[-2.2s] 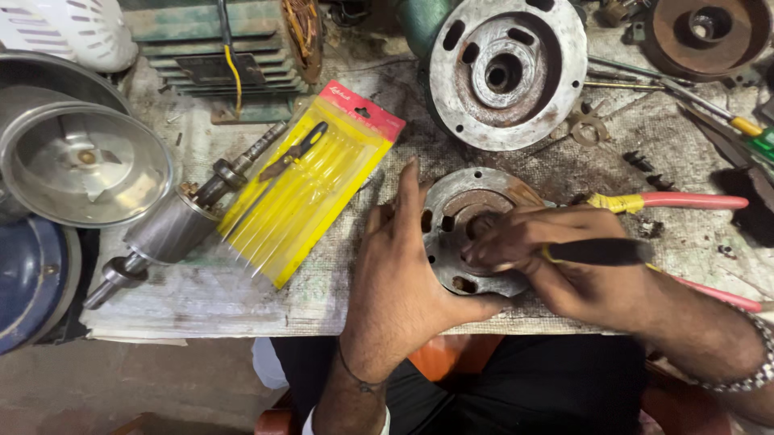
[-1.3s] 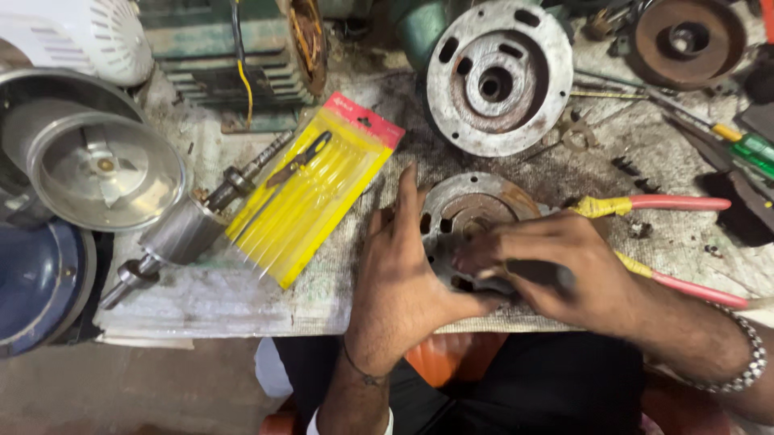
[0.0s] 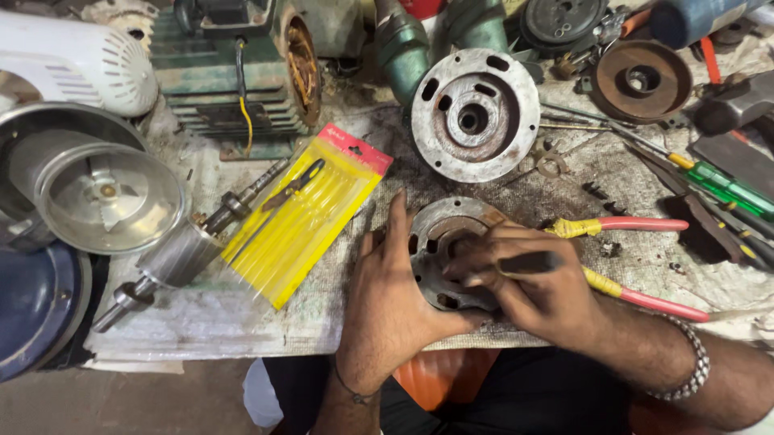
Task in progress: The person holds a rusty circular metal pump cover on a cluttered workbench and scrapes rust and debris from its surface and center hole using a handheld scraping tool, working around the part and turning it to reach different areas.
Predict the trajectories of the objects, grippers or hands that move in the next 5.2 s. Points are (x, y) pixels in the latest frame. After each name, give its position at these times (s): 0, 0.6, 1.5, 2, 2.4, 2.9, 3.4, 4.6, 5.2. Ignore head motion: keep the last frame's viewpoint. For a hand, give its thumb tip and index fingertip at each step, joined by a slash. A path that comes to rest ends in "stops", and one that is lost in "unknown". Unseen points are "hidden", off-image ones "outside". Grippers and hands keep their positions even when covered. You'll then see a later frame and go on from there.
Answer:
needle file with black and yellow handle: (499, 266) (511, 257) (506, 264) (512, 289) (539, 269) (548, 270) (533, 285) (514, 265) (523, 242)
right hand: (482, 273)/(462, 269) (485, 262)/(472, 263) (482, 270)/(470, 266) (501, 281)/(471, 278) (507, 278)/(494, 275) (510, 273)/(494, 271) (507, 282)/(494, 282) (507, 277)/(485, 278) (491, 263)/(480, 260)

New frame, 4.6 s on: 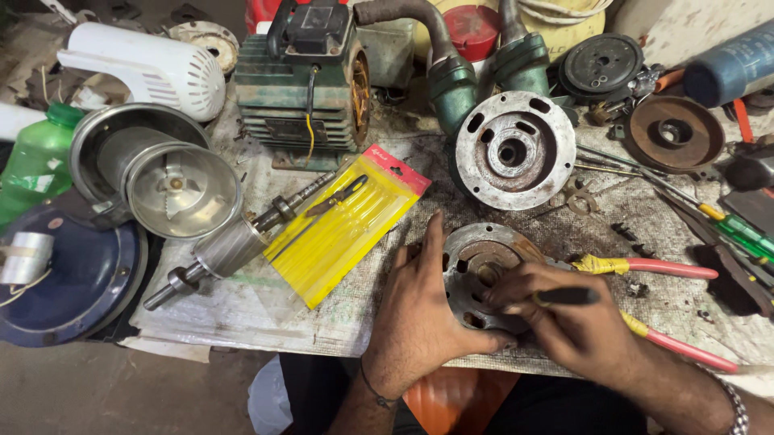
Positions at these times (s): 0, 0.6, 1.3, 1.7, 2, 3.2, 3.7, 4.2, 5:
needle file with black and yellow handle: (537, 297) (547, 275) (534, 288) (533, 284) (524, 291) (495, 293) (503, 287) (499, 285) (515, 295)
left hand: (506, 346)/(431, 211) (501, 342)/(428, 210) (503, 342)/(432, 214) (502, 342)/(432, 213) (502, 342)/(429, 211) (489, 345)/(421, 215) (485, 344)/(418, 218) (495, 343)/(426, 215) (495, 342)/(431, 212)
right hand: (528, 308)/(506, 306) (513, 292)/(502, 288) (505, 298)/(492, 292) (504, 297)/(495, 293) (506, 300)/(489, 293) (502, 314)/(478, 303) (491, 303)/(482, 297) (494, 303)/(478, 294) (517, 311)/(483, 300)

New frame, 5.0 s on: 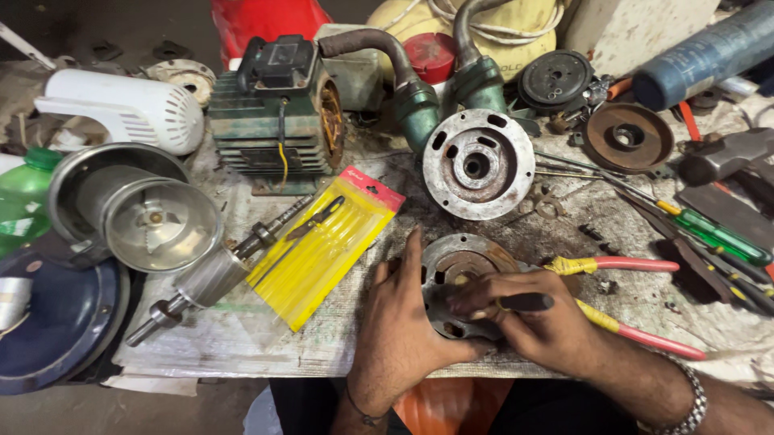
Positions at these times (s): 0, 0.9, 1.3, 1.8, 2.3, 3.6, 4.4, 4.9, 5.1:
needle file with black and yellow handle: (498, 302) (499, 286) (501, 285) (501, 285) (513, 301) (522, 296) (519, 283) (518, 296) (522, 286)
right hand: (502, 317)/(468, 309) (486, 304)/(472, 294) (484, 306)/(472, 299) (486, 306)/(472, 292) (490, 313)/(481, 308) (493, 311)/(483, 304) (488, 302)/(486, 300) (489, 310)/(483, 304) (493, 305)/(486, 298)

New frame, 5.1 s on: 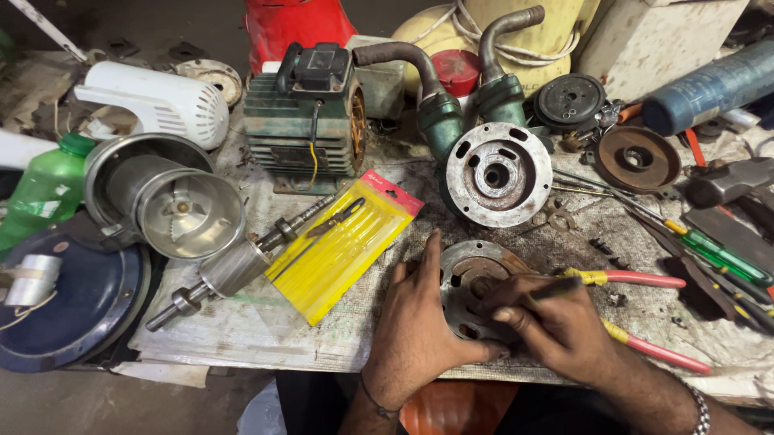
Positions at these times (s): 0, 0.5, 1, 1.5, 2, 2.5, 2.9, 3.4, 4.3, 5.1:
needle file with black and yellow handle: (528, 297) (533, 287) (527, 314) (528, 293) (533, 287) (521, 314) (513, 300) (511, 310) (500, 295) (499, 296)
left hand: (495, 354)/(431, 235) (497, 356)/(428, 237) (494, 352)/(430, 231) (492, 354)/(429, 234) (492, 351)/(426, 234) (488, 352)/(425, 233) (479, 351)/(421, 232) stops
right hand: (500, 315)/(493, 308) (500, 309)/(495, 302) (498, 319)/(493, 317) (495, 312)/(493, 309) (498, 307)/(493, 300) (491, 325)/(484, 317) (485, 314)/(481, 308) (480, 324)/(475, 318) (477, 315)/(478, 312) (473, 318)/(473, 314)

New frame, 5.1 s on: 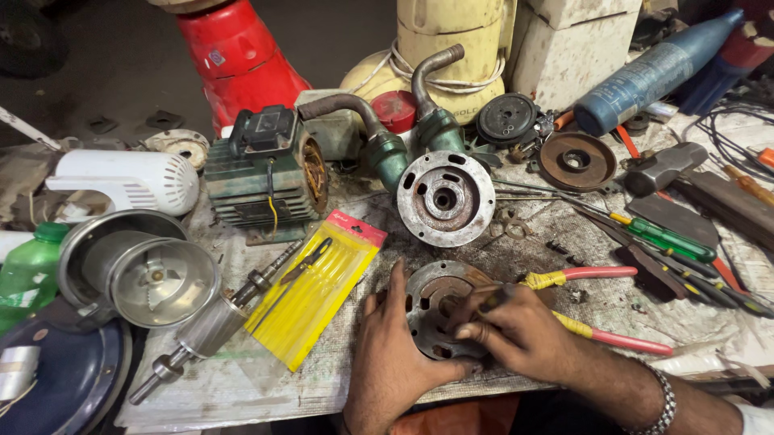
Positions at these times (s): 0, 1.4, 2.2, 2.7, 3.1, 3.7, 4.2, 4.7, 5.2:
needle file with black and yellow handle: (481, 309) (501, 306) (508, 302) (507, 313) (514, 301) (508, 303) (513, 301) (506, 315) (511, 315)
right hand: (459, 336)/(460, 332) (480, 330)/(475, 324) (481, 328)/(475, 323) (478, 332)/(474, 328) (481, 326)/(477, 322) (479, 329)/(475, 325) (482, 328)/(481, 325) (481, 331)/(476, 326) (482, 332)/(474, 329)

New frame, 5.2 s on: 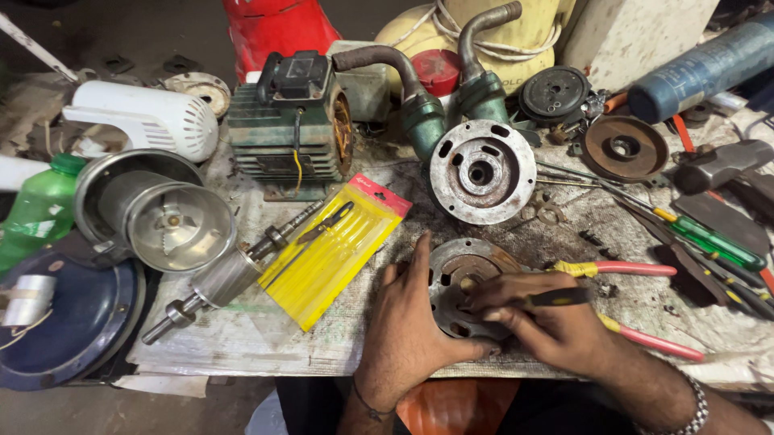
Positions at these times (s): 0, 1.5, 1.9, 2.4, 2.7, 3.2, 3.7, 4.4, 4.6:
needle file with black and yellow handle: (527, 301) (525, 302) (530, 288) (523, 303) (525, 301) (525, 295) (530, 281) (523, 290) (532, 278)

